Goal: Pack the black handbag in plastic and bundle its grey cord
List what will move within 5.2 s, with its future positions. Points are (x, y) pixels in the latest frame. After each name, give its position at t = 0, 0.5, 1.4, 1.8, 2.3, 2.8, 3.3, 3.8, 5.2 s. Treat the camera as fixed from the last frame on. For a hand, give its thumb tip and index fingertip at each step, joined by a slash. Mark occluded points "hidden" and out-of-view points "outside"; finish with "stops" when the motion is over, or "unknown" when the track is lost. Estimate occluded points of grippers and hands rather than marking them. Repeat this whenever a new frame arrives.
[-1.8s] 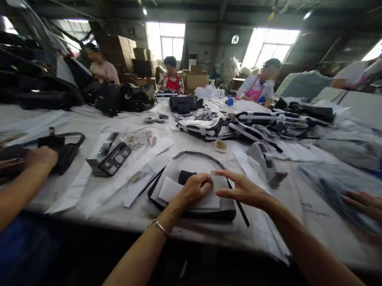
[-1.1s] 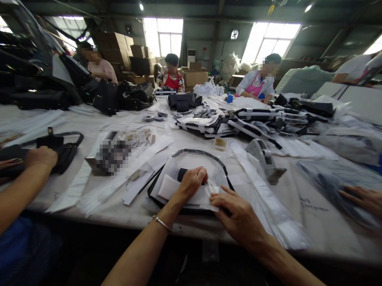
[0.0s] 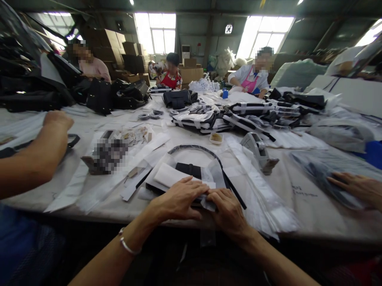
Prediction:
translucent plastic strip: (209, 189) (211, 194) (212, 197) (211, 209) (209, 184) (208, 184) (209, 188) (210, 191) (208, 179)
left hand: (206, 211)/(212, 191) (200, 196)/(209, 187) (201, 200)/(213, 192) (201, 197)/(211, 190) (202, 197)/(209, 190) (205, 202)/(209, 191) (205, 198)/(210, 194) (206, 200)/(210, 195) (210, 201)/(214, 190)
right hand: (211, 201)/(208, 203) (215, 200)/(208, 196) (215, 225)/(205, 223) (221, 241)/(212, 244) (213, 193)/(208, 193) (210, 199)/(208, 199) (219, 243)/(208, 233) (212, 212)/(204, 215) (216, 166)/(217, 165)

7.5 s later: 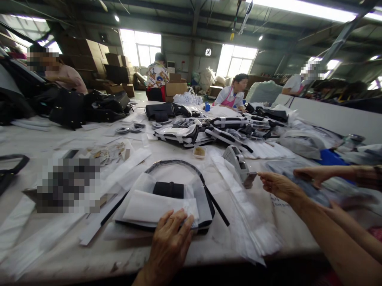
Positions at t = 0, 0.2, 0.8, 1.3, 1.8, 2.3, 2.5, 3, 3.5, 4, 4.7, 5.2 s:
black handbag with white padding: (165, 205) (166, 205) (164, 206) (166, 206) (167, 207) (167, 206) (167, 208) (166, 207) (175, 208) (187, 212) (187, 214) (185, 210)
translucent plastic strip: (191, 204) (191, 204) (189, 205) (190, 206) (191, 213) (191, 209) (190, 206) (188, 196) (199, 201) (212, 207) (212, 209) (209, 205)
piece of clear tape: (257, 174) (258, 177) (255, 177) (235, 189) (183, 207) (185, 202) (187, 202) hidden hidden hidden hidden hidden
left hand: (190, 227)/(196, 218) (189, 228)/(196, 218) (189, 228)/(196, 219) (189, 230)/(196, 219) (190, 230)/(196, 218) (189, 229)/(196, 218) (190, 230)/(196, 219) (186, 231)/(189, 218) (167, 221)/(160, 208) (163, 237)/(173, 220) (162, 246)/(169, 223) (155, 234)/(167, 216)
right hand: (258, 176)/(261, 175) (258, 179)/(262, 180) (255, 180)/(260, 182) (235, 187)/(240, 189) (192, 215)/(192, 211) (187, 202)/(185, 194) (192, 178)/(184, 169) (188, 212)/(183, 208) (186, 219)/(182, 202) (184, 236)/(171, 212) (183, 229)/(168, 219) (174, 227)/(165, 213)

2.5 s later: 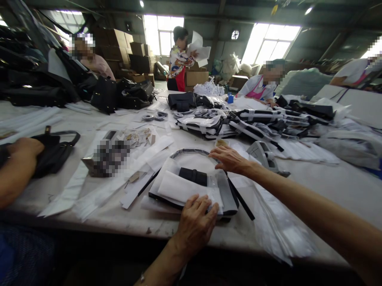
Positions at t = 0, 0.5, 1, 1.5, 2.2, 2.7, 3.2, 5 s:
black handbag with white padding: (193, 191) (191, 190) (200, 193) (212, 198) (212, 200) (211, 196) (207, 195) (202, 193)
translucent plastic strip: (215, 193) (213, 184) (225, 190) (238, 198) (239, 200) (236, 196) (232, 195) (227, 189)
left hand: (215, 215)/(221, 206) (211, 214)/(214, 204) (193, 202)/(187, 189) (188, 215)/(199, 203) (189, 222)/(195, 205) (183, 211)/(193, 197) (180, 213)/(190, 201) (181, 209)/(185, 205)
right hand: (216, 168)/(208, 159) (213, 198)/(207, 194) (211, 204)/(207, 188) (206, 218)/(196, 195) (207, 212)/(193, 200) (198, 209)/(192, 195) (193, 209)/(189, 208) (196, 138)/(200, 142)

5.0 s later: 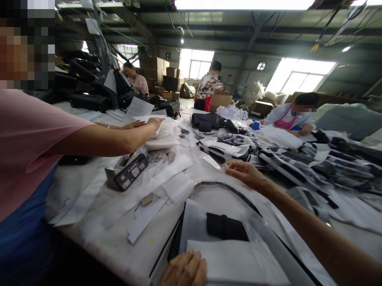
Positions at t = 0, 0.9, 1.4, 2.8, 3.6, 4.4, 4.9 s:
black handbag with white padding: (228, 250) (234, 258) (235, 256) (230, 230) (249, 264) (258, 271) (256, 270)
translucent plastic strip: (267, 258) (273, 265) (255, 252) (236, 216) (288, 266) outside outside
translucent plastic strip: (213, 163) (199, 274) (181, 236) (179, 265) outside outside (214, 248)
left hand: (198, 267)/(203, 261) (186, 273)/(197, 257) (174, 282)/(177, 256) (171, 261)/(174, 241) (202, 273)/(215, 255) outside/(225, 276) outside/(225, 272)

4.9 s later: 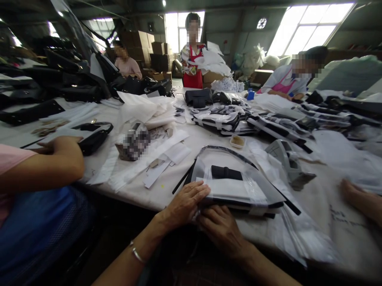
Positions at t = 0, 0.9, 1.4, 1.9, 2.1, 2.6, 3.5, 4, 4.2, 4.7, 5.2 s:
translucent plastic strip: (255, 191) (258, 191) (260, 193) (259, 195) (259, 194) (258, 194) (259, 196) stops
translucent plastic strip: (204, 181) (207, 210) (206, 210) (208, 185) (208, 181) (205, 186) (204, 186) (209, 184) (207, 184) (209, 184) (206, 186)
piece of clear tape: hidden hidden hidden hidden hidden hidden hidden hidden hidden (312, 175) (248, 180)
left hand: (197, 203)/(210, 191) (210, 202)/(212, 187) (212, 206)/(211, 188) (208, 201)/(212, 194) (202, 202)/(211, 194) (207, 196)/(206, 200) (211, 211)/(216, 201) (201, 209)/(215, 199) (200, 208)/(214, 199) (203, 208)/(215, 198) (207, 212)/(218, 200)
right hand: (202, 223)/(198, 220) (207, 236)/(205, 244) (206, 246)/(205, 253) (208, 210)/(207, 214) (206, 192)/(207, 197) (207, 191)/(209, 198) (228, 178)/(226, 179) unknown

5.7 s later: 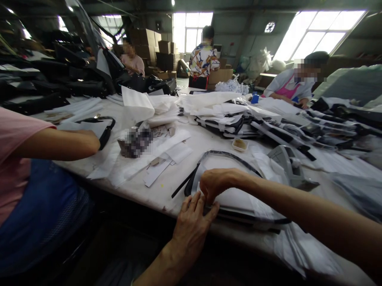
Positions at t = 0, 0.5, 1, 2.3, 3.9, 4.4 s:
black handbag with white padding: (234, 199) (235, 196) (230, 195) (218, 211) hidden hidden
translucent plastic strip: (199, 186) (202, 190) (206, 185) (196, 200) hidden hidden
piece of clear tape: (202, 195) (204, 191) (207, 183) hidden hidden hidden
left hand: (208, 214)/(219, 202) (206, 213)/(218, 202) (206, 217)/(213, 197) (191, 232)/(196, 209) (185, 116)/(183, 113) (186, 117)/(184, 117)
right hand: (212, 203)/(211, 202) (206, 195)/(208, 192) (215, 181)/(212, 157) (239, 209)/(235, 192) unknown

